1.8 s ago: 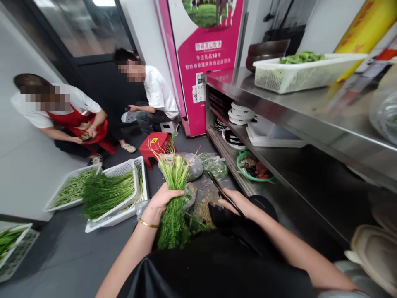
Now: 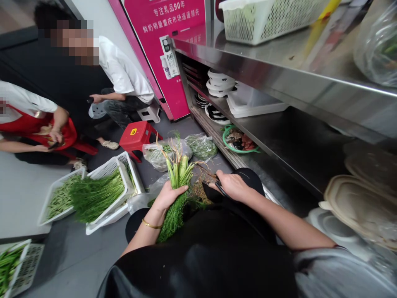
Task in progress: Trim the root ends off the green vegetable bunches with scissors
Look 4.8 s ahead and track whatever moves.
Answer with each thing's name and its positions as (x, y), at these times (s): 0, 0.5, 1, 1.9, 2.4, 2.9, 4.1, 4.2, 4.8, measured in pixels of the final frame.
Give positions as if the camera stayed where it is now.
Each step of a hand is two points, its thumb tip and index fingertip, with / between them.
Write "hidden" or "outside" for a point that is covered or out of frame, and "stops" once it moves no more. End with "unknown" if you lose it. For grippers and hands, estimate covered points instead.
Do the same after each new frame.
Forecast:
black-handled scissors: (215, 180) (223, 182) (212, 186) (218, 183) (216, 184) (220, 186) (215, 189) stops
bunch of feathery green vegetables: (177, 195) (176, 196) (180, 198) (183, 199) (184, 200) (185, 199) (185, 202) (185, 202) (190, 201)
left hand: (189, 187)/(188, 179) (187, 192)/(187, 183) (191, 193)/(192, 188) (189, 189)/(191, 191) (192, 191)/(193, 193) (192, 191)/(192, 190) (190, 187)/(194, 187) (191, 188)/(194, 189) (193, 191)/(196, 191)
right hand: (209, 184)/(218, 179) (218, 186)/(226, 184) (207, 193)/(214, 187) (214, 189)/(224, 184) (216, 190)/(223, 182) (217, 194)/(226, 187) (215, 198)/(222, 194) stops

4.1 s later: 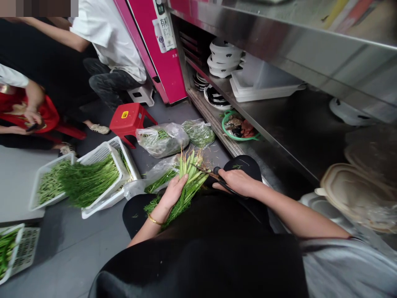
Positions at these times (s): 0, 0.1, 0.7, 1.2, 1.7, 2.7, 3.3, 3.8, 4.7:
black-handled scissors: (215, 175) (215, 176) (216, 176) (217, 177) (220, 175) (219, 180) (229, 168) (222, 168) (225, 170)
left hand: (188, 174)/(192, 174) (189, 175)/(192, 175) (192, 178)/(194, 178) (188, 175)/(194, 180) (193, 180)/(195, 178) (194, 184)/(193, 176) (194, 184)/(195, 179) (196, 186)/(197, 181) (197, 188)/(199, 183)
right hand: (214, 185)/(221, 180) (215, 185)/(222, 184) (214, 187)/(223, 181) (215, 186)/(223, 179) (220, 183)/(226, 177) (214, 189)/(226, 191) (225, 174)/(234, 171) (220, 175)/(228, 167) (224, 178)/(231, 175)

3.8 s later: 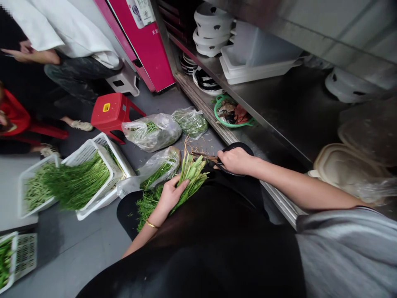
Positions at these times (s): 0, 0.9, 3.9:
bunch of feathery green vegetables: (180, 185) (180, 187) (161, 189)
left hand: (189, 180)/(190, 175) (190, 183)/(192, 177) (155, 190)/(174, 181)
right hand: (213, 167)/(221, 157) (217, 170)/(224, 165) (217, 161)/(222, 159)

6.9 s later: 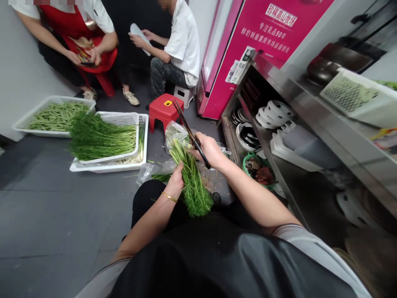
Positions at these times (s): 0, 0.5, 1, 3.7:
black-handled scissors: (194, 139) (237, 156) (242, 185) (191, 181)
bunch of feathery green vegetables: (190, 178) (188, 175) (207, 177) hidden
clear plastic bag: (155, 172) (155, 172) (155, 172) (170, 178)
left hand: (185, 160)/(190, 161) (200, 169)/(198, 160) (219, 178)/(215, 172) (164, 174)/(164, 170)
right hand: (190, 150)/(192, 144) (227, 162)/(229, 160) (237, 188)/(241, 186) (194, 184)/(195, 183)

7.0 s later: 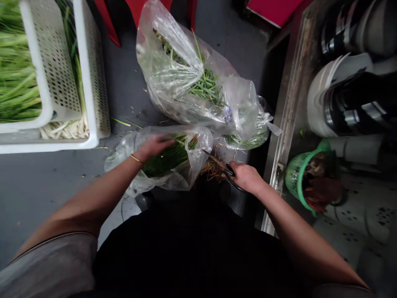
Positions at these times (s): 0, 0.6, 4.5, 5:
black-handled scissors: (226, 168) (226, 170) (200, 188) hidden
right hand: (228, 176)/(231, 170) (227, 176)/(229, 170) (202, 196)/(202, 192) unknown

